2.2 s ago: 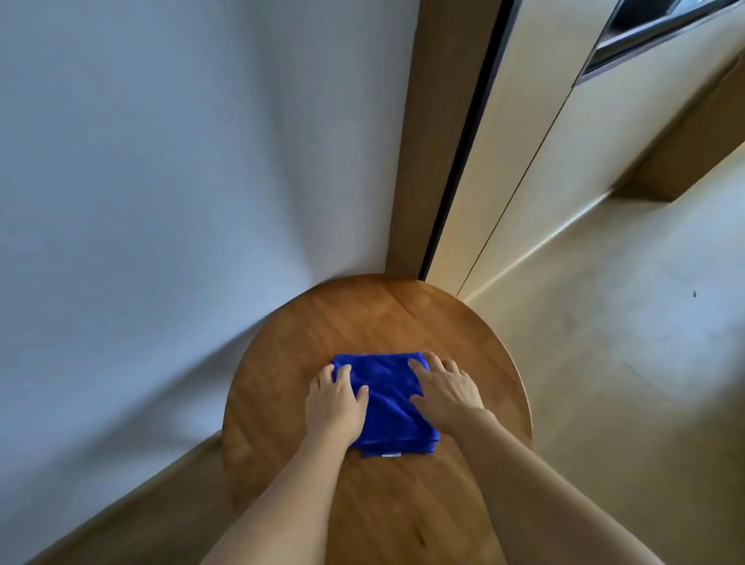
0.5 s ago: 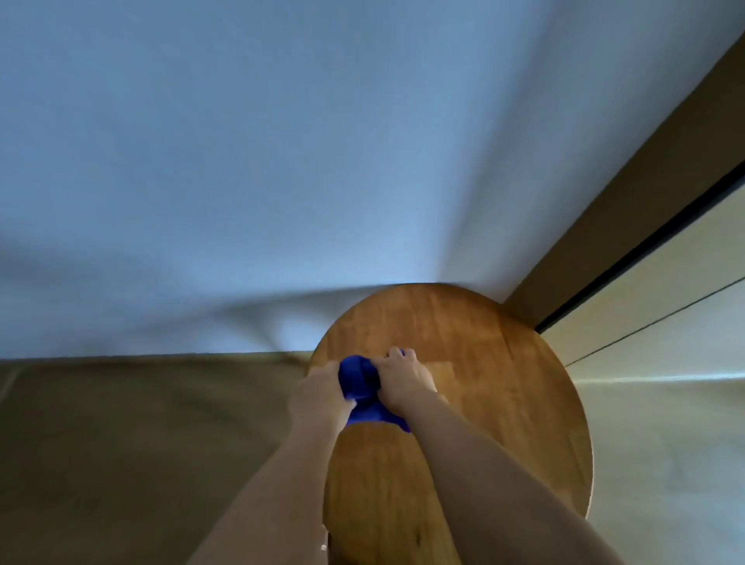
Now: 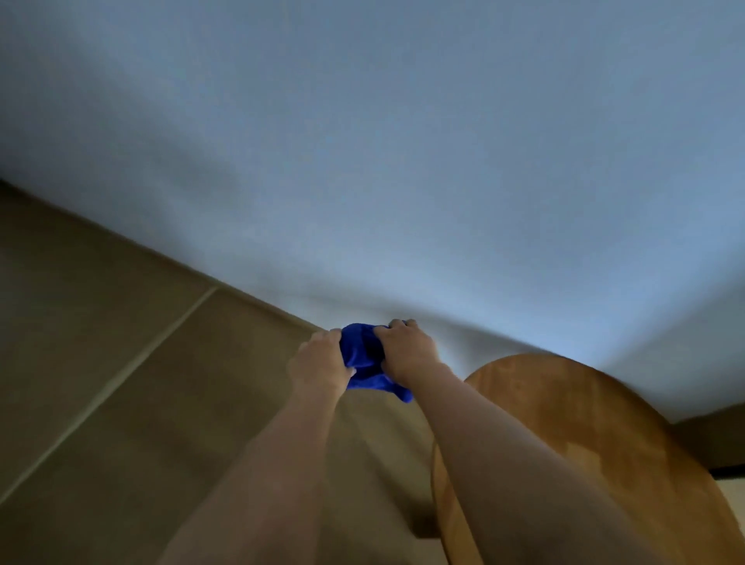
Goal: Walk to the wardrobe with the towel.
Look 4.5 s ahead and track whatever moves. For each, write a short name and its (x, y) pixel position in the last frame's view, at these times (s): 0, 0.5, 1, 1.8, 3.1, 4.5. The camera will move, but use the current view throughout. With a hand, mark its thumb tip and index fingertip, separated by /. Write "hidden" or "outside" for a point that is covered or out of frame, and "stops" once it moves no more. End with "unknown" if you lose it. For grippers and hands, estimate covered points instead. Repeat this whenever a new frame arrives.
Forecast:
blue towel: (367, 359) (136, 338) (8, 314) outside outside outside
left hand: (356, 360)/(341, 331) (123, 348)/(103, 323) outside outside outside outside
right hand: (387, 349)/(378, 331) (160, 323)/(151, 305) (27, 301)/(8, 286) outside outside outside

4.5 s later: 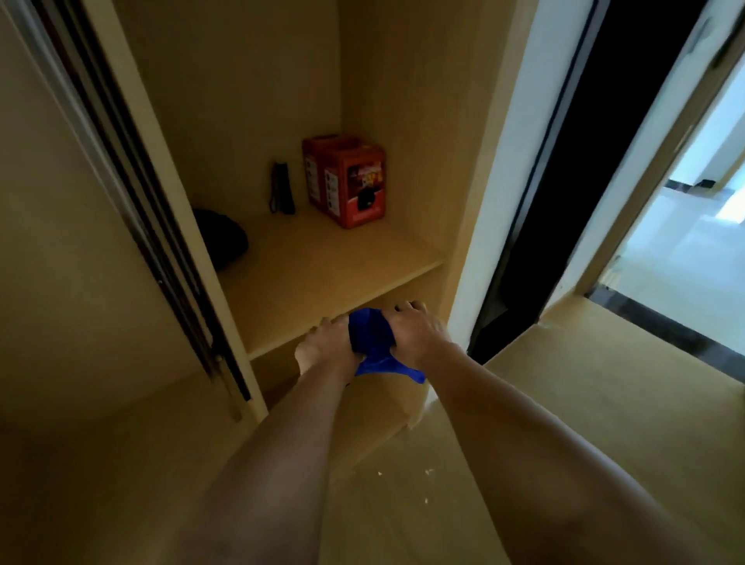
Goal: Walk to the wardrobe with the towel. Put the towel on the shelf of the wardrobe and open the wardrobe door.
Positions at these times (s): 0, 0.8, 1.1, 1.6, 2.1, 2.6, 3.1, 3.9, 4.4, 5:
blue towel: (374, 343) (316, 282) (308, 284) (307, 279) (318, 282) stops
tall framed mirror: (122, 192) (122, 192) (122, 192) (122, 192) (122, 192) (122, 192) (123, 179) (131, 199) (141, 219) (164, 272)
left hand: (362, 349)/(346, 326) (300, 291)/(288, 267) (293, 289)/(280, 264) (294, 299)/(275, 270) (291, 313)/(280, 296) (228, 304)/(218, 300) (166, 316)/(155, 310) (187, 336)/(174, 328) (216, 377)/(205, 374) (259, 477)/(255, 488)
right hand: (394, 340)/(383, 310) (334, 276)/(323, 246) (328, 274)/(321, 254) (323, 298)/(319, 266) (312, 298)/(307, 289) (260, 301)/(249, 301) (193, 297)/(191, 298) (176, 323)/(186, 315) (203, 366)/(206, 360) (242, 456)/(243, 446)

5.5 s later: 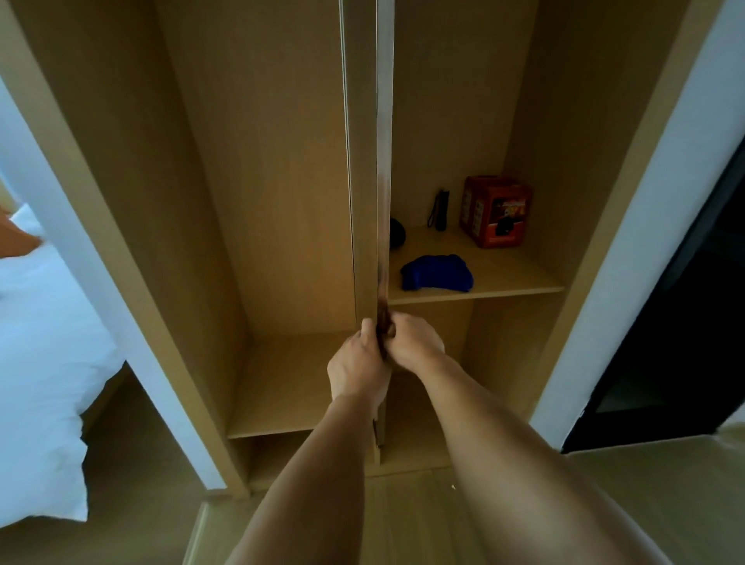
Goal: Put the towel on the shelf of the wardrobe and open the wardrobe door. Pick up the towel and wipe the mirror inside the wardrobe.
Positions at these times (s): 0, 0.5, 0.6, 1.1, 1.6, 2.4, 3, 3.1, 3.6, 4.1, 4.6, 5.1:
tall framed mirror: (370, 221) (368, 210) (372, 208) (382, 185) (383, 180) (362, 179) (364, 169) (364, 169) (364, 167) (361, 175) stops
left hand: (383, 339)/(380, 335) (384, 336)/(390, 330) (393, 333)/(400, 326) (379, 314)/(375, 294) (376, 290)/(367, 284) (294, 280)/(256, 263) (303, 273)/(281, 254) (303, 273)/(283, 254) (303, 268)/(288, 250) unknown
right hand: (375, 327)/(376, 325) (385, 324)/(387, 320) (394, 322)/(396, 320) (435, 313)/(434, 311) (463, 288)/(462, 285) (450, 266)/(454, 265) (437, 262)/(454, 247) (435, 261)/(453, 247) (432, 259)/(452, 242) (431, 259)/(445, 247) (472, 271)/(472, 261) (470, 273)/(473, 268)

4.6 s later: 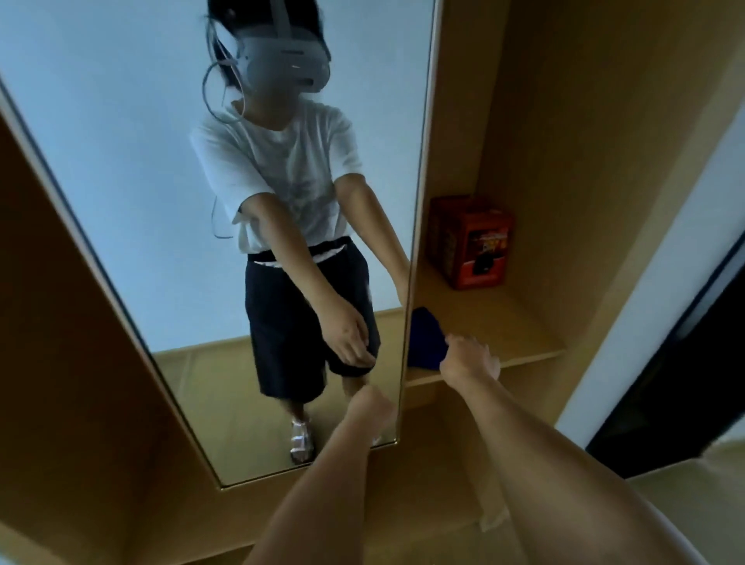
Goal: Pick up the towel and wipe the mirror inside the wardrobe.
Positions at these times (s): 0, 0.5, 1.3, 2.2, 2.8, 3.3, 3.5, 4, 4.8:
blue towel: (425, 340) (419, 329) (445, 343) (445, 448) (398, 442) (318, 432) (257, 412) (185, 260) outside
tall framed mirror: (268, 233) (268, 233) (268, 233) (268, 233) (268, 233) (268, 233) (268, 233) (268, 233) (285, 128)
left hand: (376, 410)/(373, 410) (434, 337)/(409, 321) (443, 327)/(417, 326) (406, 369)/(437, 428) (395, 409)/(383, 412) (297, 367)/(270, 352) (221, 319)/(226, 334) (18, 161)/(70, 174) outside
right hand: (449, 357)/(447, 337) (444, 346)/(448, 333) (462, 331)/(455, 330) (466, 434)/(451, 415) (393, 406)/(399, 421) (296, 428)/(296, 397) (206, 411)/(239, 390) (121, 238)/(153, 224) outside

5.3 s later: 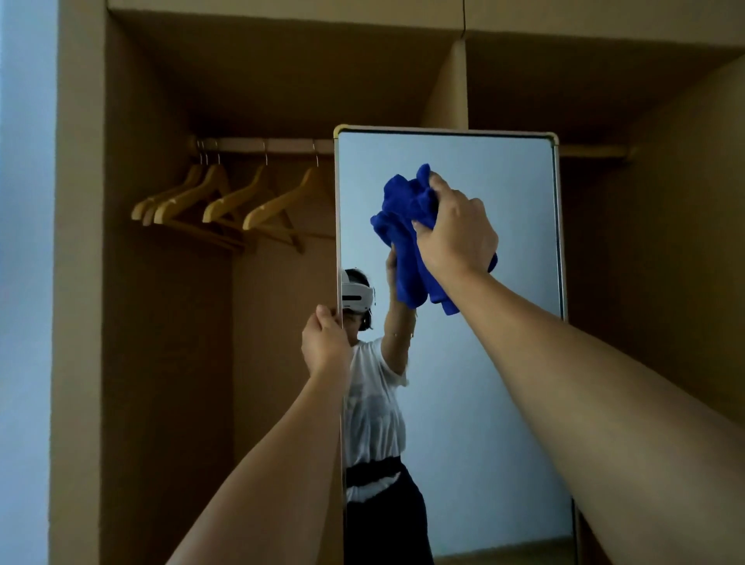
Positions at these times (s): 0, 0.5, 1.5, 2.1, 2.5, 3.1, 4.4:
blue towel: (417, 237) (394, 191) (377, 191) (381, 203) (384, 198) (385, 207) (393, 263)
tall framed mirror: (452, 355) (458, 339) (458, 327) (459, 330) (455, 331) (460, 337) (458, 352)
left hand: (317, 304)/(341, 313) (321, 280)/(346, 302) (327, 275)/(342, 308) (328, 276)/(345, 309) (328, 275)/(342, 308) (329, 277)/(344, 309) (330, 305)/(353, 320)
right hand: (419, 212)/(435, 167) (389, 167)/(407, 119) (360, 180)/(351, 157) (352, 193)/(350, 163) (355, 193)/(347, 167) (359, 204)/(348, 182) (371, 272)/(353, 243)

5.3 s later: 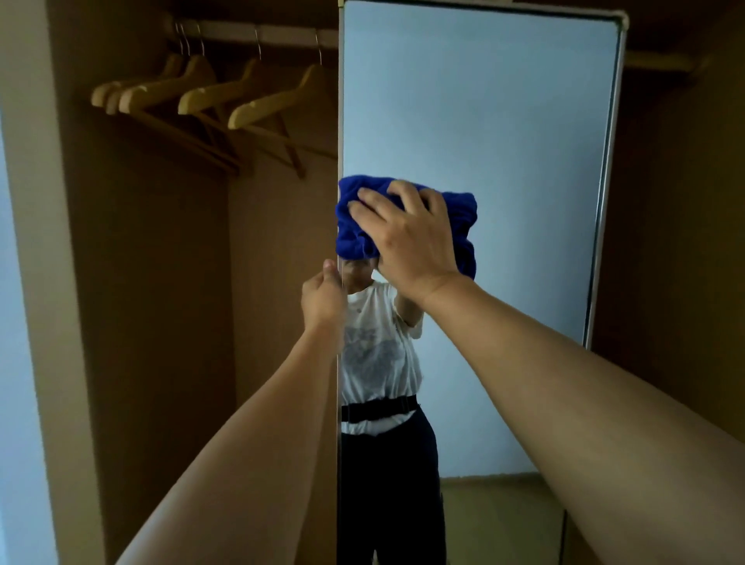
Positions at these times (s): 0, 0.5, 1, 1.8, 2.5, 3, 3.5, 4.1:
blue towel: (406, 225) (400, 289) (405, 262) (402, 345) (399, 405) (402, 413) (399, 488) (393, 503)
tall framed mirror: (468, 297) (468, 299) (466, 308) (464, 335) (464, 357) (462, 377) (461, 393) (461, 404)
left hand: (327, 262)/(347, 285) (328, 302)/(349, 322) (329, 312)/(341, 334) (335, 332)/(354, 352) (332, 385)/(348, 396) (330, 414)/(348, 422) (330, 430)/(340, 423) (329, 474)/(342, 478)
right hand: (379, 234)/(361, 205) (369, 287)/(357, 269) (376, 279)/(363, 241) (376, 347)/(358, 325) (371, 420)/(359, 385) (375, 418)/(358, 392) (374, 505)/(355, 480) (368, 512)/(352, 490)

